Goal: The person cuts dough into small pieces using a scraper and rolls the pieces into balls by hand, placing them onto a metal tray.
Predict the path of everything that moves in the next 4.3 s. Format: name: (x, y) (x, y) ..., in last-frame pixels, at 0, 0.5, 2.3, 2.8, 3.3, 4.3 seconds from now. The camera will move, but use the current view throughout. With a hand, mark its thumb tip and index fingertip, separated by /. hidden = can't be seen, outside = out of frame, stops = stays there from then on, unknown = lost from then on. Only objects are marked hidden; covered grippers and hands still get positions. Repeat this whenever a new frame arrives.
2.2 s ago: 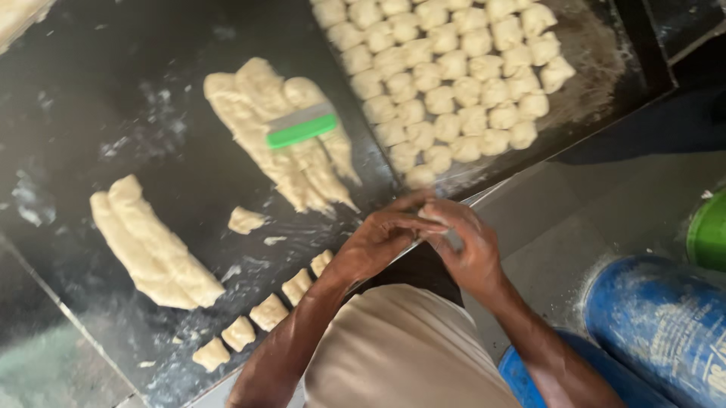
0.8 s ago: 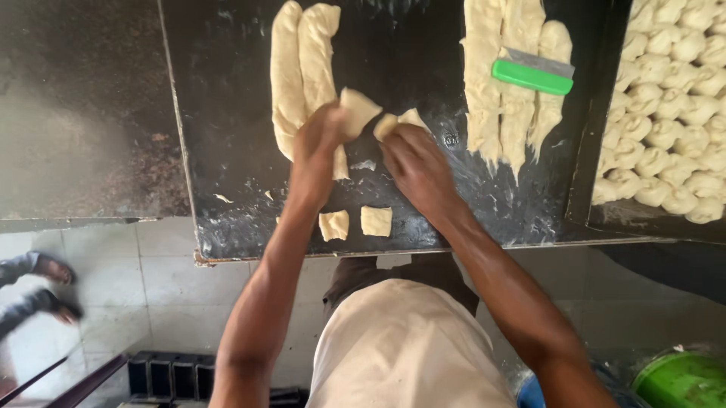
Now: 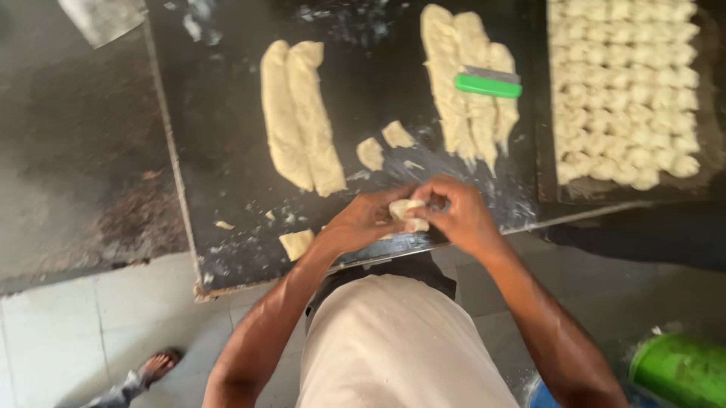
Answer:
small dough piece: (405, 210) (416, 217) (663, 11) hidden hidden hidden
small dough piece: (419, 226) hidden (368, 250) (349, 189) (384, 203) (402, 198)
left hand: (407, 226)/(411, 188) (418, 236)/(418, 211) (371, 253)/(364, 227) (353, 193)/(339, 179) (377, 224)/(385, 202) (405, 203)/(408, 185)
right hand: (410, 210)/(414, 198) (427, 225)/(424, 207) (652, 31)/(676, 7) (373, 149)/(371, 134) (384, 211)/(385, 185) (492, 260)/(469, 247)

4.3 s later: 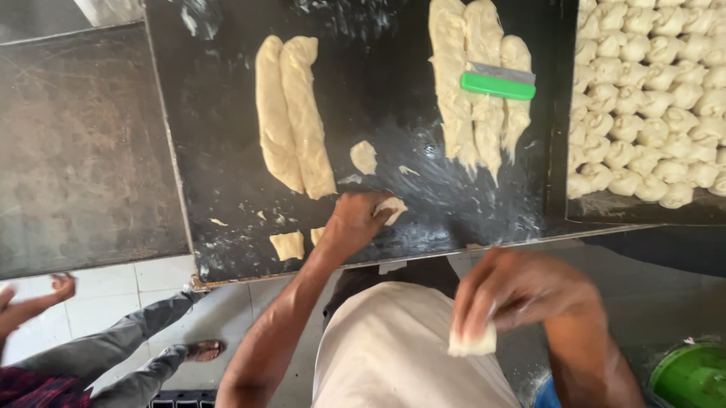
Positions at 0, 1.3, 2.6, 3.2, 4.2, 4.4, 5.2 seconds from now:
small dough piece: (391, 209) outside hidden hidden hidden hidden hidden
small dough piece: (318, 236) (307, 257) (369, 208) (398, 212) (520, 163) (663, 98) hidden
small dough piece: (287, 245) (287, 245) (287, 245) (287, 245) (287, 245) (287, 245) (258, 255)
left hand: (394, 214)/(398, 195) (315, 257)/(306, 238) (364, 212)/(368, 197) (396, 220)/(414, 203) (504, 171)/(526, 153) (489, 131)/(510, 115) (258, 266)/(266, 245)
right hand: (471, 288)/(447, 273) (668, 20)/outside (426, 167)/(421, 153) (410, 243)/(405, 216) (541, 164)/(541, 144) (690, 118)/(683, 107) (521, 96)/(517, 81)

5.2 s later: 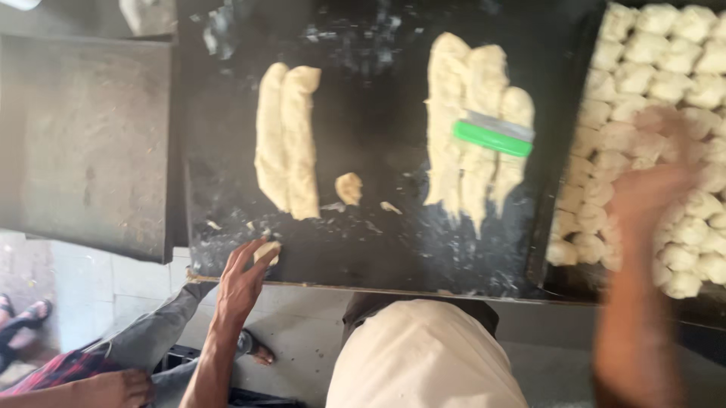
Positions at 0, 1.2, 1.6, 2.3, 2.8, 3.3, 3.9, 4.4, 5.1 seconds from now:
long dough strip: (444, 122) (444, 122) (444, 122) (444, 122) (444, 122) (444, 122) (444, 122) (409, 142) (335, 252)
small dough piece: (267, 252) (336, 254) (358, 251) (652, 229) outside hidden hidden hidden hidden
left hand: (264, 262)/(274, 245) (334, 255)/(357, 238) (356, 259)/(366, 235) (469, 268)/(497, 260) (455, 205)/(466, 195) (377, 226)/(385, 215) (268, 292)/(274, 279) (368, 220)/(344, 160) (330, 277)/(314, 224)
right hand: (556, 162)/(555, 145) (339, 280)/(332, 263) (361, 273)/(356, 263) (481, 284)/(496, 262) outside outside (420, 58)/(451, 47) (392, 142)/(415, 93) (399, 283)/(396, 245)

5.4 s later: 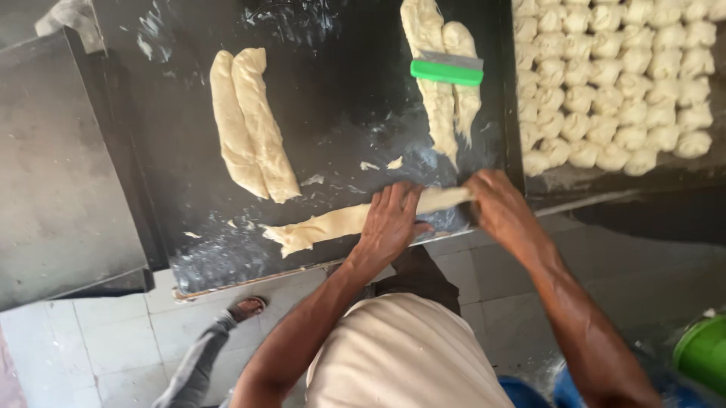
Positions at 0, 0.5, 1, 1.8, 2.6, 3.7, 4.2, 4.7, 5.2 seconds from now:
green-handled dough scraper: (447, 69) (447, 69) (427, 77) (266, 193) (376, 178) (423, 84) stops
long dough strip: (361, 218) (385, 210) (348, 223) (343, 213) (343, 213) hidden hidden hidden hidden
small dough piece: hidden hidden hidden hidden (286, 238) (318, 214) (350, 96) (361, 163) (349, 193)
small dough piece: hidden hidden hidden hidden hidden (455, 185) (429, 187) stops
left hand: (426, 230)/(418, 191) (329, 237)/(320, 222) (278, 258)/(264, 225) (241, 246)/(221, 221) (285, 256)/(283, 226) (315, 220)/(319, 205) (351, 104)/(340, 82) (361, 167)/(374, 153) (347, 194)/(369, 181)
right hand: (472, 206)/(464, 181) (336, 277)/(359, 209) (426, 109)/(421, 79) (270, 214)/(264, 190) (374, 192)/(380, 170) (450, 212)/(453, 193) (346, 151)/(333, 142) (374, 171)/(370, 158) (354, 207)/(352, 192)

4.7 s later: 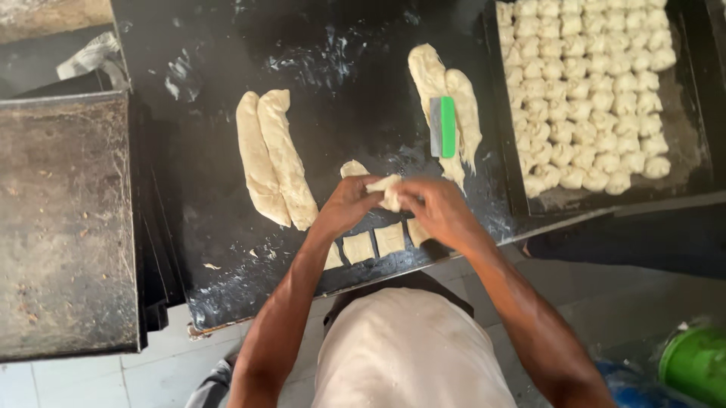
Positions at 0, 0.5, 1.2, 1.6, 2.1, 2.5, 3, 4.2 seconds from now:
small dough piece: (388, 190) (382, 217) (416, 189) (489, 177) (674, 64) hidden hidden hidden
small dough piece: (449, 210) (449, 210) (449, 210) (449, 210) (449, 210) (449, 210) (387, 201) (377, 236)
left hand: (388, 194)/(395, 182) (377, 219)/(394, 206) (410, 203)/(412, 179) (478, 188)/(489, 177) (450, 127)/(456, 122) (385, 187)/(388, 178) (393, 217)/(386, 202) (376, 250)/(389, 227)
right hand: (403, 197)/(398, 186) (390, 228)/(392, 214) (427, 204)/(422, 181) (497, 189)/(505, 164) (666, 64)/(702, 58) (589, 122)/(596, 110) (439, 199)/(442, 188) (393, 249)/(397, 227)

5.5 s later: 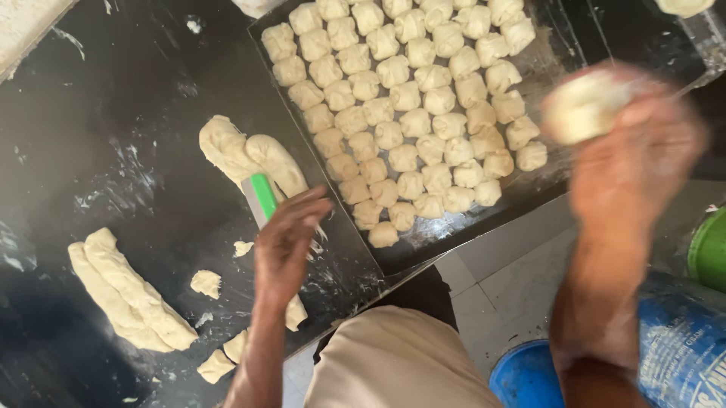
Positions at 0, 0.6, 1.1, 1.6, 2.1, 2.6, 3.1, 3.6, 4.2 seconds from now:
small dough piece: (295, 312) (286, 297) (191, 337) (216, 343) (219, 361) (253, 353) (311, 284) (586, 122) hidden
small dough piece: (265, 338) (265, 338) (265, 338) (265, 338) (265, 338) (265, 338) (265, 338) (265, 338) (234, 327)
dough scrap: (205, 283) (205, 283) (205, 283) (233, 363) hidden hidden hidden hidden hidden
left hand: (314, 217)/(326, 208) (280, 313)/(279, 296) (184, 349)/(191, 335) (218, 345)/(219, 330) (197, 367)/(219, 337) (245, 343)/(239, 324) (302, 294)/(314, 270) (286, 250)/(292, 234) (227, 342)/(234, 331)
right hand: (611, 115)/(573, 99) (329, 248)/(325, 247) (215, 283)/(203, 281) (224, 368)/(202, 340) (234, 385)/(195, 389) (260, 384)/(247, 377) (314, 319)/(293, 303) (625, 110)/(598, 110) (334, 256)/(333, 242)

